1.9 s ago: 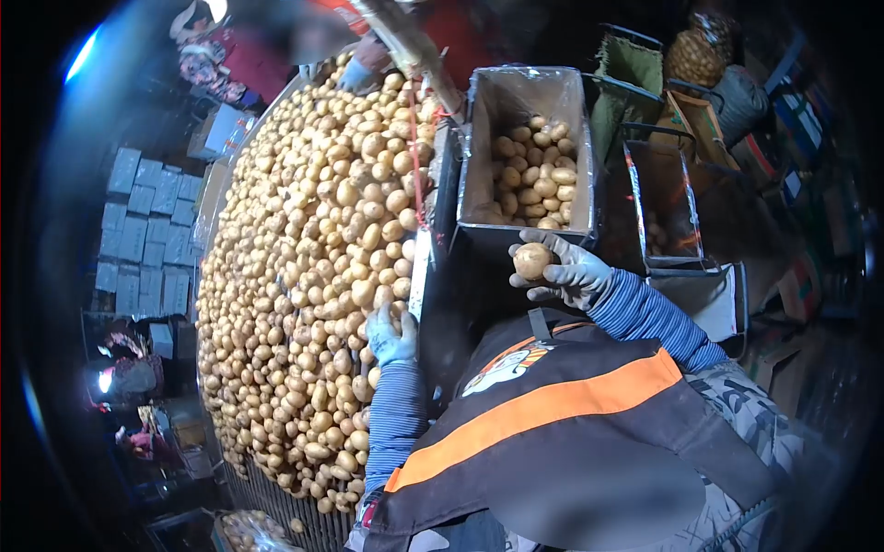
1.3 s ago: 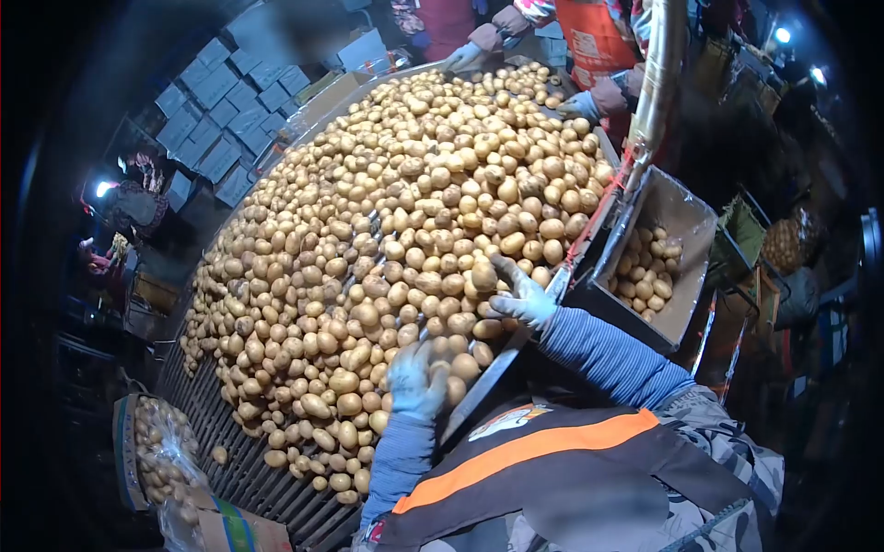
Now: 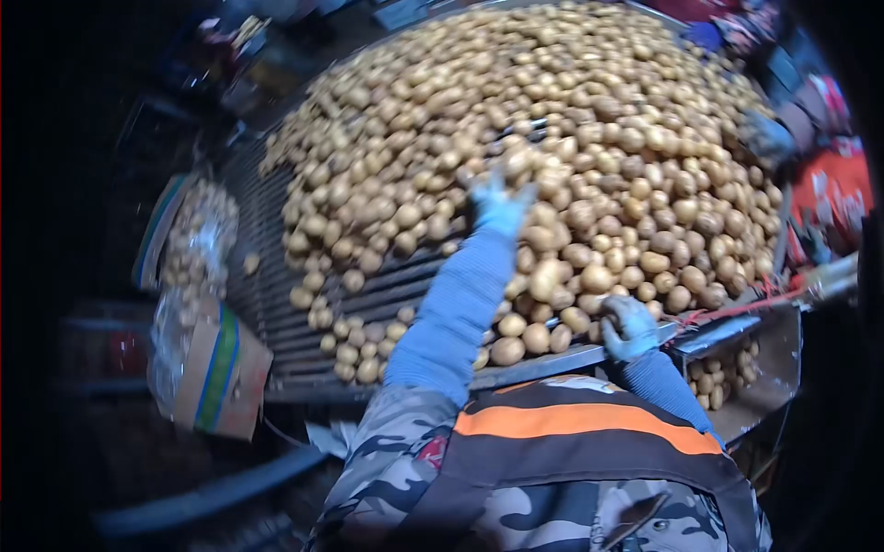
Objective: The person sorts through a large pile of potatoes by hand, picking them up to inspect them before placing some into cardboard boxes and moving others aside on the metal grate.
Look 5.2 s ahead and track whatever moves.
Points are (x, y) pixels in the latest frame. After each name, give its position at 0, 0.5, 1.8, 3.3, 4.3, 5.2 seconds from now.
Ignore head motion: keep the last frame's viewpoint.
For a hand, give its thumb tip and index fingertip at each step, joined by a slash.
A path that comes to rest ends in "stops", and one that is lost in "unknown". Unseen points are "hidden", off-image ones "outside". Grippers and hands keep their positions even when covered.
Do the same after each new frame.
left hand: (530, 196)/(495, 172) (361, 385)/(323, 353) (403, 286)/(401, 268) (417, 285)/(440, 262) (423, 278)/(442, 266) (426, 292)/(424, 262)
right hand: (606, 324)/(607, 304) (527, 349)/(506, 333) (424, 348)/(418, 323) (488, 241)/(491, 229) (545, 245)/(542, 220) (480, 278)/(461, 280)

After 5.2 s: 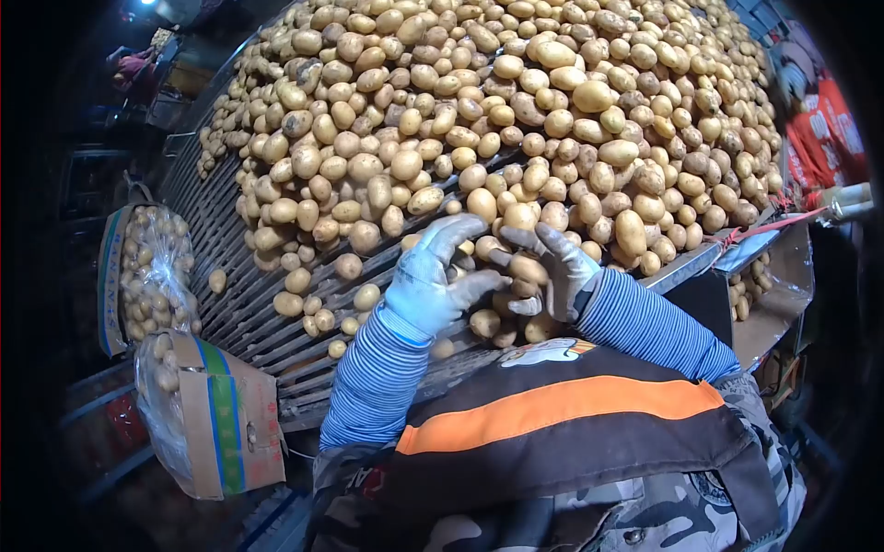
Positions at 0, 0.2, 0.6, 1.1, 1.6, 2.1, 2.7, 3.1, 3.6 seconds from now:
handful of small potatoes: (526, 280) (531, 293) (520, 324) (547, 274) (556, 272) (622, 274) (700, 347) (717, 368) (758, 425)
pair of small round potatoes: hidden hidden hidden hidden hidden hidden hidden (740, 344) (751, 330)
left hand: (474, 262)/(460, 222) (445, 249)/(435, 221) (460, 205)/(454, 194) (433, 275)/(422, 245) (479, 213)/(492, 190) (495, 189)/(508, 165) (705, 319)/(729, 304) (730, 349)/(746, 333) (765, 296)/(762, 318)
right hand: (539, 229)/(502, 235) (536, 240)/(505, 246) (508, 311)/(492, 308) (558, 216)/(521, 226) (563, 228)/(529, 235) (647, 237)/(614, 227) (724, 304)/(705, 297) (748, 336)/(727, 333) (773, 428)/(773, 411)

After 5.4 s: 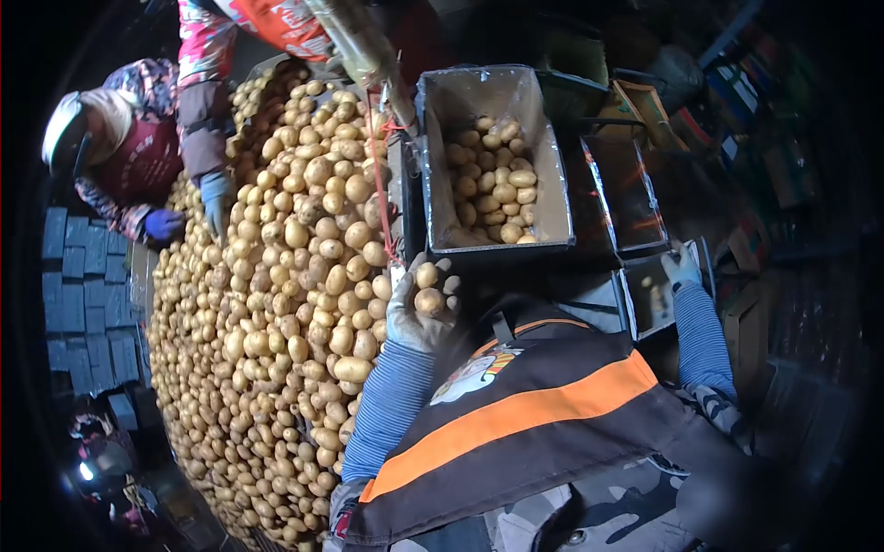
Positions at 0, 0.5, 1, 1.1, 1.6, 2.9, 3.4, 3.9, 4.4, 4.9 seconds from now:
pair of small round potatoes: (428, 288) (458, 285) (483, 274) (483, 275) (665, 259) hidden hidden hidden hidden hidden
large oval yellow potato: (259, 344) (259, 344) (259, 344) (259, 344) (259, 344) (259, 344) (251, 313) (249, 323) stops
left hand: (404, 274)/(422, 255) (386, 294)/(426, 262) (396, 279)/(440, 253) (389, 280)/(431, 253) (356, 316)/(375, 296) (344, 465)/(319, 457) (258, 491)/(255, 503) (295, 452)/(271, 453) (291, 505)/(287, 514) (316, 538)/(295, 538)
right hand: (660, 243)/(666, 232) (459, 258)/(442, 272) (481, 243)/(456, 264) (482, 240)/(453, 262) (649, 250)/(643, 252) (305, 411)/(292, 418) (266, 376)/(241, 373) (329, 423)/(303, 432) (335, 473)/(318, 478) (344, 491)/(334, 490)

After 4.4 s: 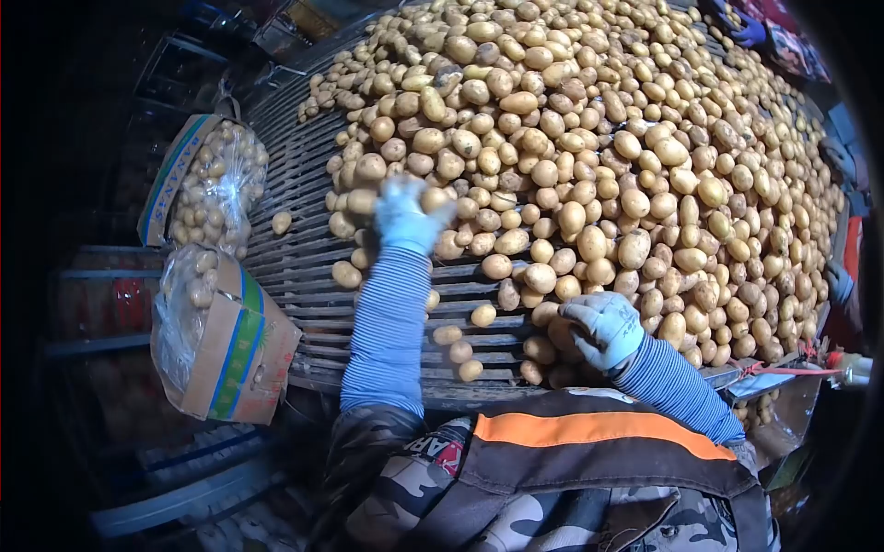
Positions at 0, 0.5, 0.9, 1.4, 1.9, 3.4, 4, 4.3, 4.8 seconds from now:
long brown potato: hidden hidden (428, 254) (553, 338) (555, 349) (567, 321) (611, 330) (616, 335) (695, 419)
round brown potato: hidden hidden hidden hidden (551, 313) hidden (540, 309) (592, 334) (692, 420)
plump tan potato: hidden hidden hidden hidden hidden hidden (516, 342) (584, 363) (672, 444)
left hand: (455, 214)/(426, 198) (385, 236)/(375, 205) (413, 260)/(398, 225) (345, 221)/(327, 203) (440, 297)/(417, 252) (470, 352)/(473, 299) (523, 342)/(533, 282) (610, 364)/(605, 311) (685, 441)/(714, 411)
right hand: (578, 335)/(568, 311) (546, 341)/(537, 321) (558, 294)/(535, 280) (560, 315)/(533, 300) (583, 305)/(530, 296) (582, 334)/(575, 284) (635, 299)/(597, 295) (643, 311)/(599, 296) (716, 408)/(705, 390)

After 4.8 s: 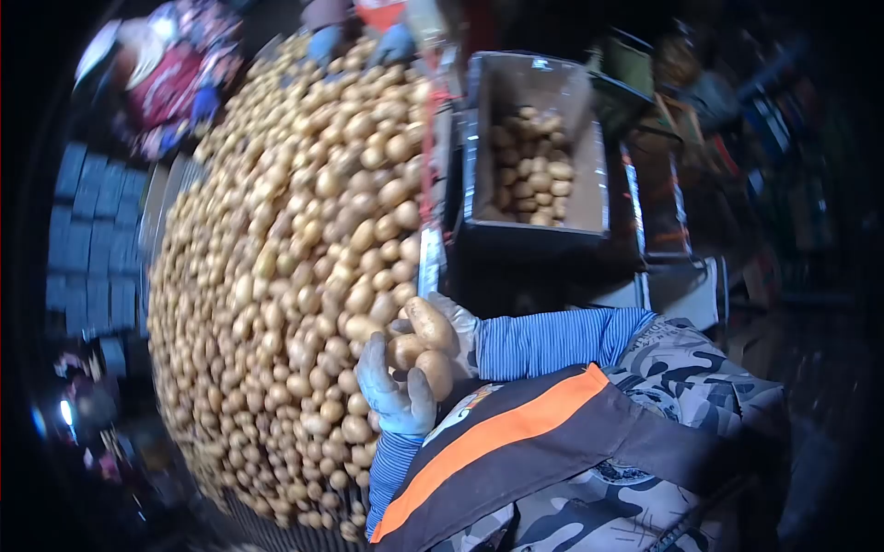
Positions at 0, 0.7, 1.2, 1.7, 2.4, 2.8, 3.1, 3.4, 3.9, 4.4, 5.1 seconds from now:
long brown potato: (431, 326) (678, 207) hidden hidden hidden hidden hidden hidden hidden hidden hidden
round brown potato: (406, 351) (686, 172) hidden hidden hidden hidden hidden hidden hidden hidden hidden
plump tan potato: (432, 374) (681, 186) hidden hidden hidden hidden hidden hidden hidden hidden hidden
small greenish potato: hidden hidden hidden hidden hidden hidden (315, 242) (389, 221) (485, 205) (673, 279) hidden
left hand: (419, 369)/(381, 339) (570, 272)/(576, 241) (566, 272)/(567, 244) (482, 319)/(455, 285) (311, 341)/(284, 325) (293, 261)/(275, 251) (324, 256)/(301, 240) (336, 251)/(312, 231) (324, 260)/(309, 256) (324, 261)/(310, 259) (375, 281)/(356, 261)
right hand: (421, 297)/(396, 317) (706, 179)/(693, 175) (703, 233)/(688, 222) (573, 242)/(548, 246) (385, 322)/(381, 327) (405, 265)/(398, 274) (394, 242)/(385, 236) (393, 223)/(372, 211) (500, 180)/(471, 197) (679, 261)/(671, 261) (621, 172)/(615, 163)

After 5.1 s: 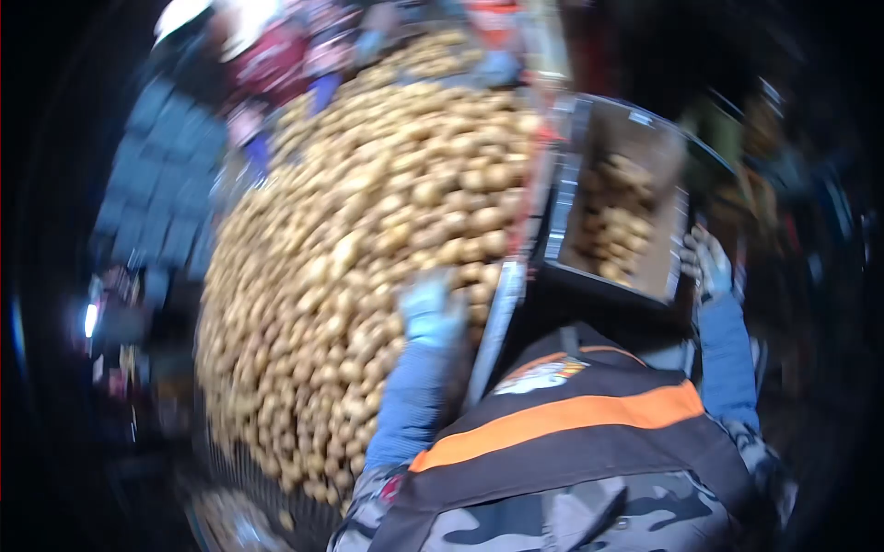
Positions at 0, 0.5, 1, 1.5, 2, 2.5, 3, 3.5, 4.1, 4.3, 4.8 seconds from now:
oblong pale potato: (314, 272) (314, 272) (317, 264) (401, 249) (419, 249) (442, 250) hidden hidden hidden hidden hidden
large oval yellow potato: (347, 254) (347, 254) (347, 254) (344, 249) (365, 273) (402, 284) (508, 282) (774, 224) hidden hidden hidden
left hand: (456, 297)/(442, 274) (342, 359)/(315, 346) (324, 281)/(313, 256) (346, 269)/(333, 236) (369, 276)/(353, 254) (412, 294)/(385, 263) (516, 304)/(510, 253) (558, 313)/(562, 278) (448, 365)/(421, 338) (405, 419)/(366, 403) (400, 417)/(373, 404)
right hand: (696, 246)/(692, 235) (459, 301)/(447, 296) (411, 268)/(409, 274) (403, 237)/(397, 238) (420, 225)/(403, 250) (454, 220)/(427, 238) (589, 242)/(567, 240) (774, 234)/(781, 229) (555, 263)/(546, 235) (473, 335)/(450, 314) (392, 201)/(374, 177)

